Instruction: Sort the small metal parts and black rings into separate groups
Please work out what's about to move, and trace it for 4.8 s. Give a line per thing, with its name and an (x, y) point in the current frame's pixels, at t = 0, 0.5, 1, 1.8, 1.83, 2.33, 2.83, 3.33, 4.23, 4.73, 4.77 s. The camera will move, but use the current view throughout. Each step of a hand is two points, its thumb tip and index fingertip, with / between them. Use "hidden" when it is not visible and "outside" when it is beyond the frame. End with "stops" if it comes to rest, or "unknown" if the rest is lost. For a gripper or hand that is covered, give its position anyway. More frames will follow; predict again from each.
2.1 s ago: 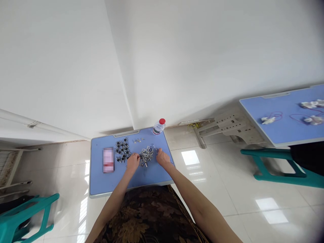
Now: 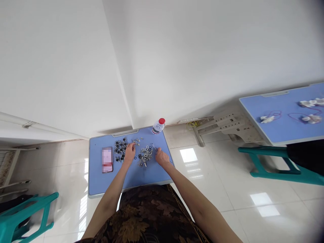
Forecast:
left hand: (134, 148)/(136, 145) (143, 159)/(146, 156) (142, 159)/(145, 161) (140, 148)/(137, 151) (140, 148)/(137, 150) (141, 143)/(140, 145) (138, 146)/(136, 147) (139, 145)/(141, 145) (139, 156)/(143, 153) (146, 155)/(147, 154) (146, 155)/(147, 154)
right hand: (159, 154)/(158, 151) (158, 154)/(158, 151) (158, 154)/(158, 151) (158, 154)/(158, 151) (158, 154)/(158, 150) (157, 155)/(158, 151) (159, 153)/(158, 152) (149, 152)/(145, 149) (155, 157)/(151, 152) (154, 150)/(154, 151) (155, 151)/(154, 152)

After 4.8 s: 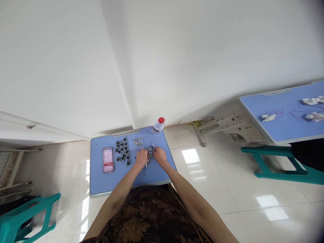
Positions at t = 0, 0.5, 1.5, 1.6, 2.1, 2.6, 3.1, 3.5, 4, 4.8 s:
small silver bolt: hidden hidden hidden hidden hidden (140, 154) (145, 156) (147, 160) (137, 151) (134, 143)
left hand: (146, 155)/(147, 154) (149, 156)/(151, 157) (135, 149)/(138, 147) (136, 151)/(138, 148) (145, 156)/(146, 156) (140, 155)/(141, 156) (145, 156)/(144, 157) (147, 161)/(146, 162) (138, 151)/(137, 153) (136, 148)/(138, 145)
right hand: (155, 151)/(154, 151) (155, 158)/(154, 159) unknown

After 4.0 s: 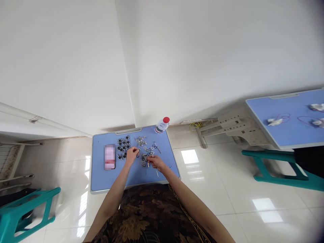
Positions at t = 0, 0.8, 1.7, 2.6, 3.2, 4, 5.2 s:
thin metal rod: (157, 172) hidden hidden (155, 173) (155, 170) (165, 174) hidden
small silver bolt: (139, 150) (136, 142) hidden hidden hidden hidden hidden
small silver bolt: hidden hidden hidden (144, 158) (144, 157) (136, 145) hidden
left hand: (140, 150)/(139, 152) (138, 146)/(140, 144) (142, 152)/(144, 153) (143, 159)/(144, 158) (145, 160)/(144, 159) (135, 146)/(137, 145) (141, 157)/(147, 148)
right hand: (145, 158)/(148, 159) (148, 162)/(150, 163) (147, 163)/(147, 161) (143, 161)/(144, 161) (142, 157)/(144, 160) (158, 158)/(155, 155) (156, 155)/(154, 147)

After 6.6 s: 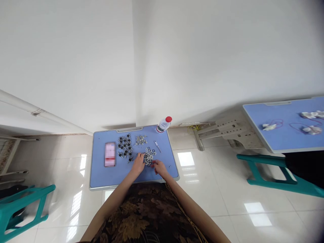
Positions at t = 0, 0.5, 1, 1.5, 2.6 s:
pile of metal washers and black rings: (149, 157) (149, 156) (149, 156) (149, 156) (149, 150)
left hand: (143, 163)/(145, 155) (139, 158)/(139, 148) (141, 155)/(143, 146) (142, 164)/(143, 154) (142, 165)/(145, 162)
right hand: (153, 165)/(151, 163) (157, 162)/(156, 160) (157, 163)/(155, 160) (154, 160)/(154, 156) (159, 171)/(158, 168)

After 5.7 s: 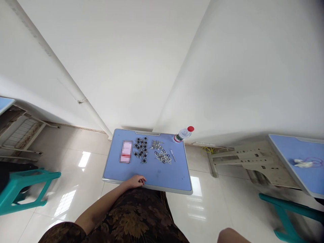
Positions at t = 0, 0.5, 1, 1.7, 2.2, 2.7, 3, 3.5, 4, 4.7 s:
left hand: (141, 186)/(146, 183) (137, 192)/(139, 193) (146, 196)/(145, 198) (157, 158)/(158, 157) (154, 160)/(156, 161) (153, 161)/(155, 159) stops

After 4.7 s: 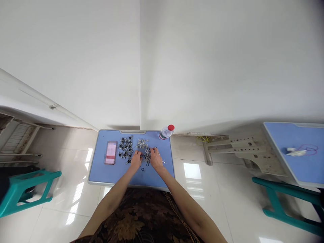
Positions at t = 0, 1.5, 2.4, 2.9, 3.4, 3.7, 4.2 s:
pile of metal washers and black rings: (147, 155) (146, 162) (144, 165) (144, 165) (144, 165) (145, 164) (146, 163)
thin metal rod: (164, 161) (166, 168) (163, 165) (162, 163) (160, 159) (164, 164) (164, 168)
right hand: (153, 157)/(150, 149) (155, 163)/(150, 155) (149, 161)/(143, 154) (151, 164)/(144, 156) (150, 161)/(143, 155) (152, 162)/(146, 156) (152, 159)/(149, 156)

